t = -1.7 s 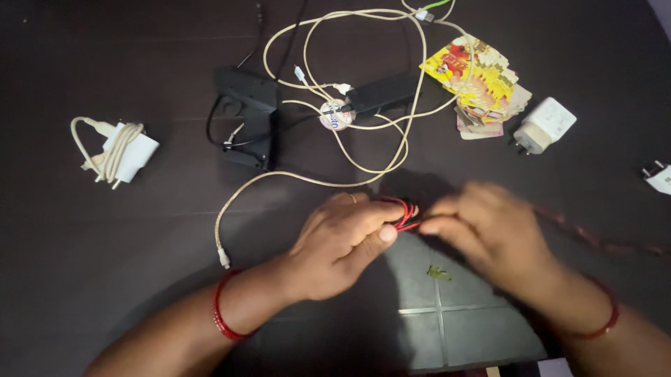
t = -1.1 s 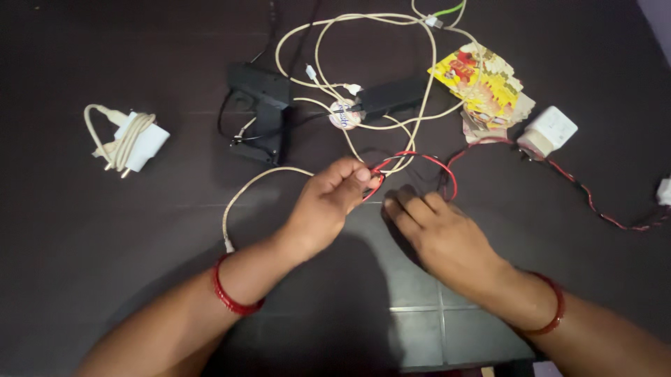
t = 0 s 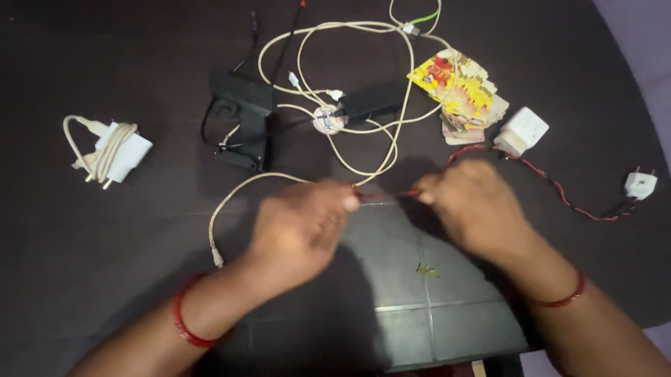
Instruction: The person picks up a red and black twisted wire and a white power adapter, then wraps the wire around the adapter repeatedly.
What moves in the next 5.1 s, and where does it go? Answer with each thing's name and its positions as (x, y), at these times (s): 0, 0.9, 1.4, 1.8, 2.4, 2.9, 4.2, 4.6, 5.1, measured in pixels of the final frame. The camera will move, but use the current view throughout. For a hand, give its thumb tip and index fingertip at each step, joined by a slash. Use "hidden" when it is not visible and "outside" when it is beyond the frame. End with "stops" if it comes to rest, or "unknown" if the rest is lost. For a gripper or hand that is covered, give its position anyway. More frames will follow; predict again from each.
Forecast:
red and black twisted wire with white plug: (456, 156) (463, 172) (439, 159) (484, 198) (451, 154) (407, 197) (413, 179) (432, 164) (408, 216)
left hand: (348, 207)/(350, 196) (391, 232)/(386, 226) (298, 146)/(294, 147) (380, 243)/(382, 232) (315, 155)/(307, 156) (355, 198)/(354, 205) (340, 174)/(353, 179) (344, 185)/(344, 182) (373, 233)/(371, 240)
right hand: (427, 198)/(418, 191) (400, 227)/(387, 203) (473, 158)/(466, 158) (395, 247)/(396, 213) (475, 151)/(476, 156) (423, 208)/(427, 180) (396, 241)/(408, 233) (448, 207)/(479, 136) (419, 211)/(424, 199)

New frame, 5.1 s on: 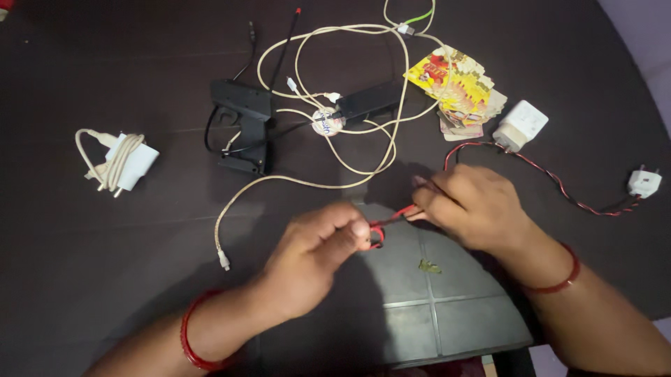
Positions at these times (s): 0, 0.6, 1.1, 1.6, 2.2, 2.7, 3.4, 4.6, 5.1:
red and black twisted wire with white plug: (404, 214) (420, 212) (397, 225) (501, 220) (400, 178) (454, 189) (344, 193) (374, 198) (387, 196)
dark brown cloth scrap: (420, 183) (433, 198) (443, 210) hidden hidden hidden hidden hidden hidden
left hand: (369, 230)/(368, 238) (352, 189)/(364, 173) (403, 237)/(391, 225) (386, 222)/(375, 224) (336, 184)/(326, 192) (367, 216)/(355, 217) (320, 173)/(336, 200) (368, 200)/(365, 185) (384, 213)/(379, 202)
right hand: (416, 208)/(420, 196) (365, 269)/(369, 256) (414, 230)/(423, 203) (414, 245)/(389, 213) (431, 182)/(429, 164) (396, 228)/(386, 205) (441, 173)/(437, 157) (375, 245)/(384, 227) (413, 215)/(429, 197)

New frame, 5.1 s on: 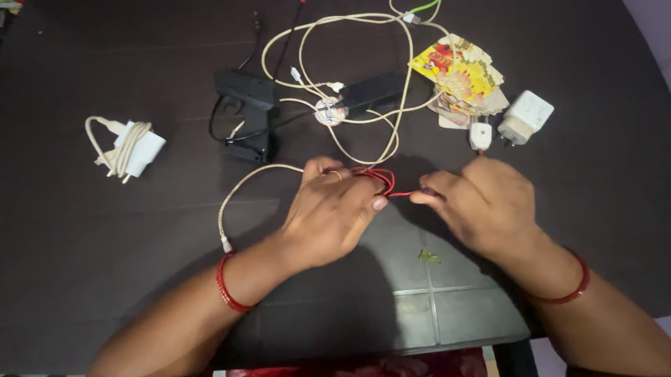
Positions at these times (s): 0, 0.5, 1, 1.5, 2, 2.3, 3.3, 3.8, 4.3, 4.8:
red and black twisted wire with white plug: (386, 184) (393, 166) (407, 160) (460, 155) (386, 178) (465, 192) (375, 183) (384, 187) (376, 207) (334, 168)
dark brown cloth scrap: hidden hidden hidden hidden hidden (383, 243) hidden hidden hidden (429, 188)
left hand: (383, 200)/(378, 190) (344, 180)/(330, 180) (313, 144)/(301, 150) (371, 207)/(367, 210) (336, 191)/(329, 203) (371, 216)/(365, 218) (370, 190)/(372, 177) (371, 195)/(365, 196) (384, 209)/(374, 205) (321, 160)/(325, 168)
right hand: (412, 203)/(428, 184) (428, 179)/(443, 164) (486, 179)/(478, 165) (380, 219)/(372, 189) (433, 172)/(431, 158) (380, 236)/(368, 196) (384, 237)/(378, 211) (407, 200)/(416, 184) (394, 221)/(380, 198) (426, 179)/(421, 168)

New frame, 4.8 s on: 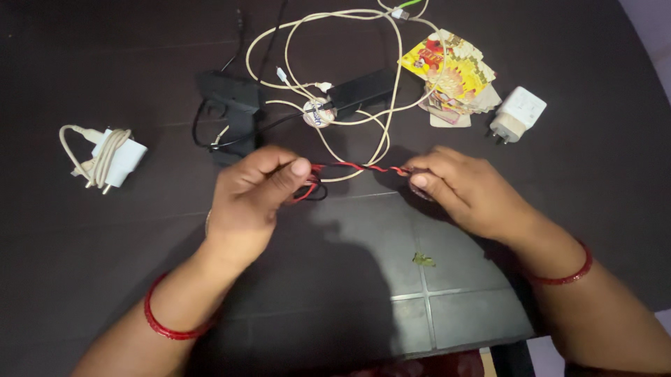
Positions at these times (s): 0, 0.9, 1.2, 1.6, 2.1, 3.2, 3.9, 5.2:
red and black twisted wire with white plug: (320, 175) (301, 166) (381, 151) (372, 205) (368, 194) (352, 189) (355, 216) (364, 223)
dark brown cloth scrap: (419, 192) (426, 182) hidden hidden hidden (386, 185) hidden (380, 183)
left hand: (304, 169)/(310, 176) (277, 143)/(287, 158) (330, 174)/(331, 189) (396, 230)/(382, 214) (376, 208)/(367, 202) (355, 196)/(354, 208) (348, 192)/(356, 217) (354, 192)/(363, 232)
right hand: (416, 183)/(410, 171) (430, 167)/(411, 146) (430, 160)/(417, 153) (394, 189)/(394, 181) (388, 207)/(366, 189) (409, 186)/(398, 178) (421, 176)/(427, 165) (397, 198)/(390, 190)

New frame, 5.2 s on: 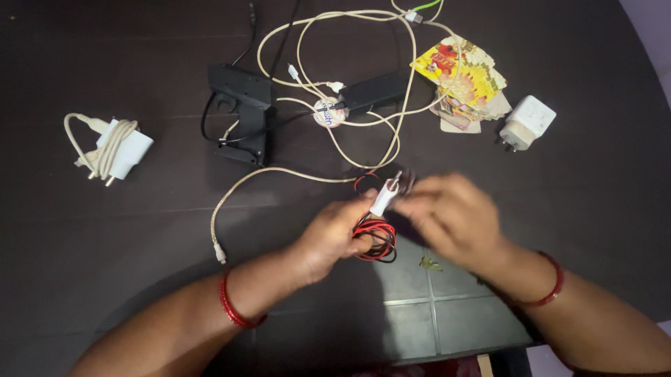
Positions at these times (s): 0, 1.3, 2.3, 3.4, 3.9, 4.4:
red and black twisted wire with white plug: (377, 225) (368, 192) (348, 172) (388, 203) (382, 218) (386, 217)
dark brown cloth scrap: (406, 186) (450, 158) stops
left hand: (369, 193)/(376, 234) (370, 200)/(356, 216) (311, 204)/(343, 152) (384, 235)/(385, 192) (387, 233)/(394, 234) (386, 243)/(398, 227)
right hand: (413, 202)/(408, 193) (426, 200)/(425, 164) (402, 218)/(399, 184) (412, 240)/(396, 219) (406, 239)/(406, 168) (399, 237)/(381, 191)

